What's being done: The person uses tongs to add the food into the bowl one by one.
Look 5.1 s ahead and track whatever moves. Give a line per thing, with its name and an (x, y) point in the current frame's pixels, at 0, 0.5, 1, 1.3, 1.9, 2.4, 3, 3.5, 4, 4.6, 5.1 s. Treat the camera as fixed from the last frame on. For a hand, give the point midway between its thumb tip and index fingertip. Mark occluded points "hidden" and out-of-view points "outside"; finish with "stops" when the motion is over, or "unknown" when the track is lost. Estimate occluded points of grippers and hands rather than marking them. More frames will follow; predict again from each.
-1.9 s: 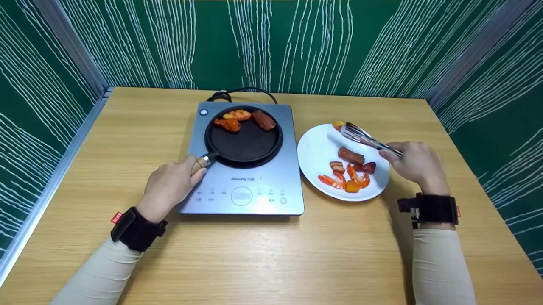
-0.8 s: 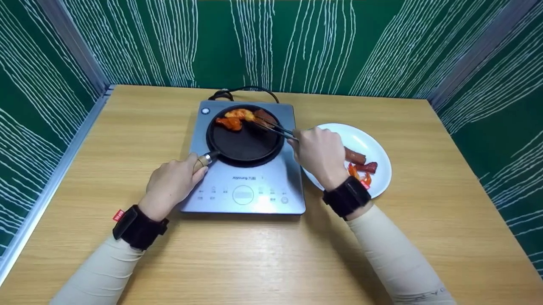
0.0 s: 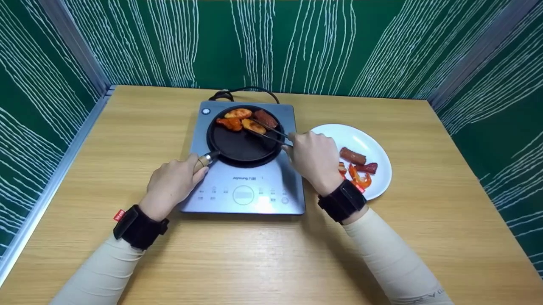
metal tongs: (275, 135) (276, 135) (275, 137) (292, 135) (370, 142) (383, 150) (384, 158) (381, 157) (379, 156) (377, 154) (371, 146)
brown sausage piece: (353, 156) (353, 156) (353, 156) (353, 156) (353, 156) (353, 156) (353, 156) (354, 154) (355, 153) (352, 150) (344, 139)
right hand: (299, 142) (301, 140) (299, 143) (317, 143) (389, 150) (405, 157) (406, 164) (404, 163) (402, 162) (399, 160) (391, 152)

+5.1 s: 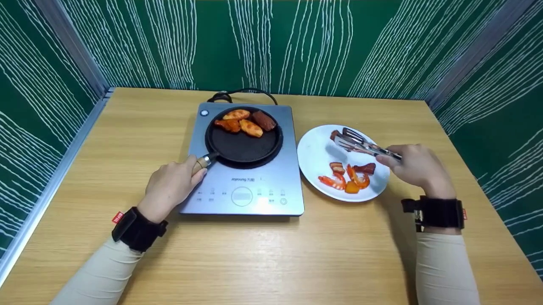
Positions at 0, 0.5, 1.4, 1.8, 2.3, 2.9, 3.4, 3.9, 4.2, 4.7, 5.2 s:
metal tongs: (369, 147) (337, 140) (257, 139) (248, 137) (244, 136) (275, 134) (338, 145) (361, 175) (361, 180) (360, 184) (358, 184)
brown sausage piece: (342, 140) (308, 130) (232, 135) (226, 134) stops
right hand: (389, 153) (360, 152) (285, 144) (274, 140) (272, 140) (300, 139) (362, 156) (386, 182) (390, 189) (389, 192) (387, 193)

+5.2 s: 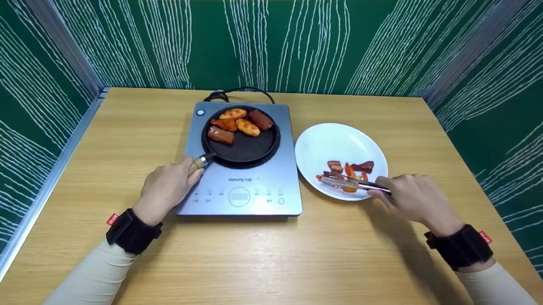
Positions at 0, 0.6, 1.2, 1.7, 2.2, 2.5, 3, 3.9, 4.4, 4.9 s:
metal tongs: (356, 183) (358, 181) (349, 164) (298, 147) (257, 150) (249, 151) (244, 151) (292, 142) (345, 148) (365, 150)
orange and white shrimp: (332, 180) (333, 177) (324, 159) (274, 144) (237, 149) (232, 152) stops
right hand: (385, 192) (388, 191) (378, 176) (333, 160) (289, 155) (279, 156) (274, 158) (322, 155) (366, 163) (387, 161)

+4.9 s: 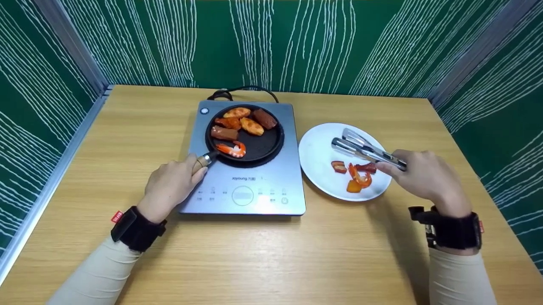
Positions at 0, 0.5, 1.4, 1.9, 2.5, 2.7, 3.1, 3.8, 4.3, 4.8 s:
metal tongs: (370, 151) (376, 165) (368, 165) (367, 164) (361, 159) (357, 158) (334, 154) (280, 137) (271, 138) (270, 138)
striped pork belly piece: (339, 167) (339, 167) (340, 164) (340, 162) (330, 154) (325, 151) (303, 147) (252, 135) (246, 136) (244, 136)
right hand: (391, 162) (398, 171) (389, 169) (388, 169) (382, 168) (378, 170) (362, 168) (310, 149) (299, 147) (296, 147)

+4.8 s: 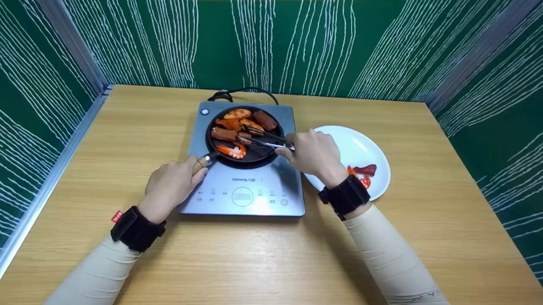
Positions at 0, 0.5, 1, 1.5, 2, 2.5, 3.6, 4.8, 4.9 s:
metal tongs: (270, 140) (282, 139) (332, 143) (362, 164) (380, 179) (378, 181) (374, 178) (304, 139) (300, 137)
orange and white shrimp: (361, 178) (361, 178) (361, 178) (361, 178) (361, 178) (359, 177) (352, 173) (282, 135) (279, 134)
right hand: (296, 149) (309, 149) (358, 156) (387, 175) (406, 190) (407, 196) (403, 191) (335, 148) (331, 146)

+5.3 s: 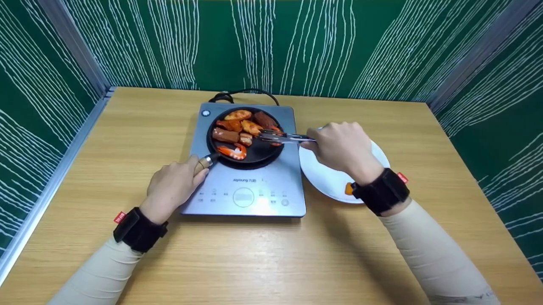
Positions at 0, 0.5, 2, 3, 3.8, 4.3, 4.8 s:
metal tongs: (288, 137) (281, 137) (299, 136) (383, 167) (398, 171) (392, 172) (386, 169)
dark red drumstick: (368, 168) (368, 168) (368, 168) (368, 168) (365, 168) (361, 168) (354, 165)
right hand: (320, 144) (311, 142) (331, 147) (407, 176) (421, 180) (419, 182) (412, 180)

